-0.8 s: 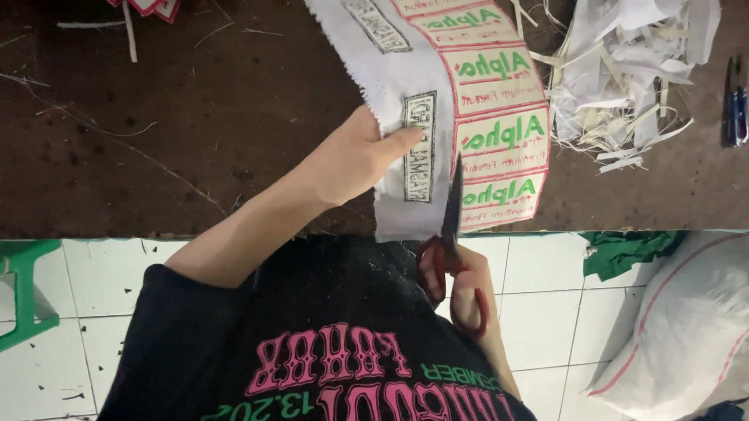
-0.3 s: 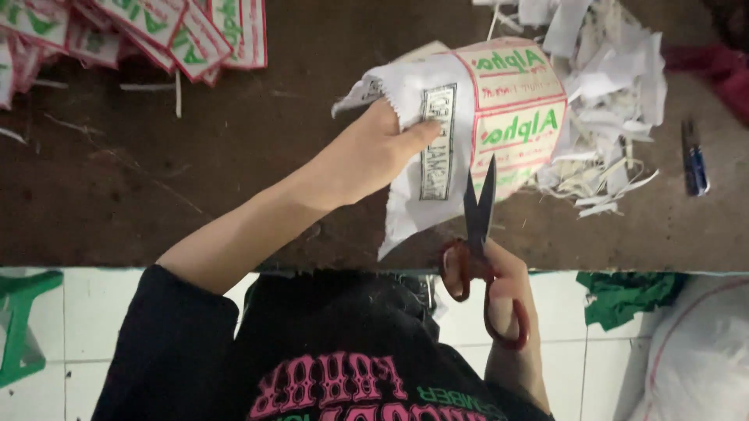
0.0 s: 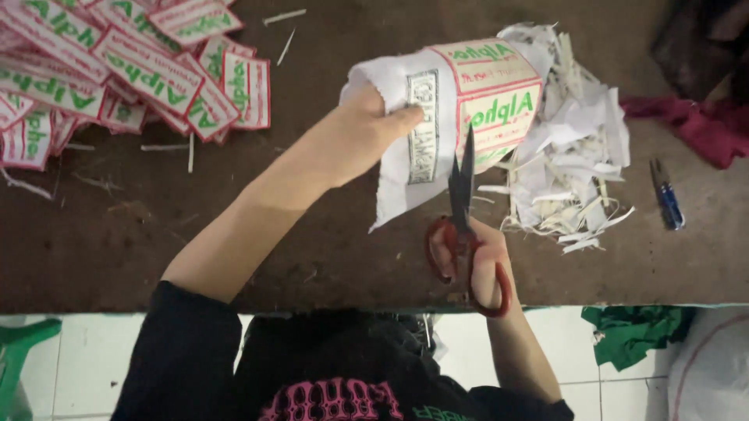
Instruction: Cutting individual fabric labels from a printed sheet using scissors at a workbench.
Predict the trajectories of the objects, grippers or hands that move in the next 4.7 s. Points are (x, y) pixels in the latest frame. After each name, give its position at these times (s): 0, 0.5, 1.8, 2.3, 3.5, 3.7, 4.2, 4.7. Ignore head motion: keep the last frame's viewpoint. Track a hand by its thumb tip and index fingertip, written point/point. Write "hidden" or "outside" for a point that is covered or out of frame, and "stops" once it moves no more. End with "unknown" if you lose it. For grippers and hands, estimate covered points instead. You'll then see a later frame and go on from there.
white fabric sheet of labels: (454, 108) (448, 33) (475, 59) (478, 62) (473, 50) (473, 54) (475, 59) (477, 59)
red-handled scissors: (462, 225) (450, 140) (456, 161) stops
left hand: (423, 113)/(397, 131) (411, 34)/(380, 56) (449, 39)/(420, 60) (447, 54)/(442, 77) (466, 29)/(456, 27) (471, 23)/(468, 19) (452, 53)/(454, 58) (449, 50)/(450, 63)
right hand: (480, 237)/(448, 268) (482, 161)/(435, 194) (491, 190)/(428, 196) (491, 193)/(432, 197) (483, 193)/(431, 202) (477, 190)/(433, 202) (478, 188)/(432, 203) (487, 189)/(435, 203)

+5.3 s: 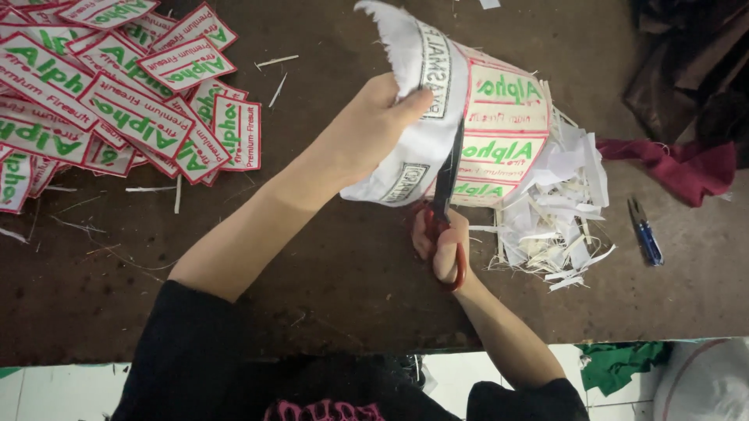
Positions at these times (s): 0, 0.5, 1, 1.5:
white fabric sheet of labels: (461, 117) (473, 117) (477, 121) (469, 127)
left hand: (431, 91)/(394, 108) (444, 108)/(395, 121) (459, 112)/(448, 99) (443, 121)/(397, 133)
right hand: (454, 233)/(427, 252) (463, 235)/(429, 240) (475, 240)/(423, 236) (469, 239)/(426, 245)

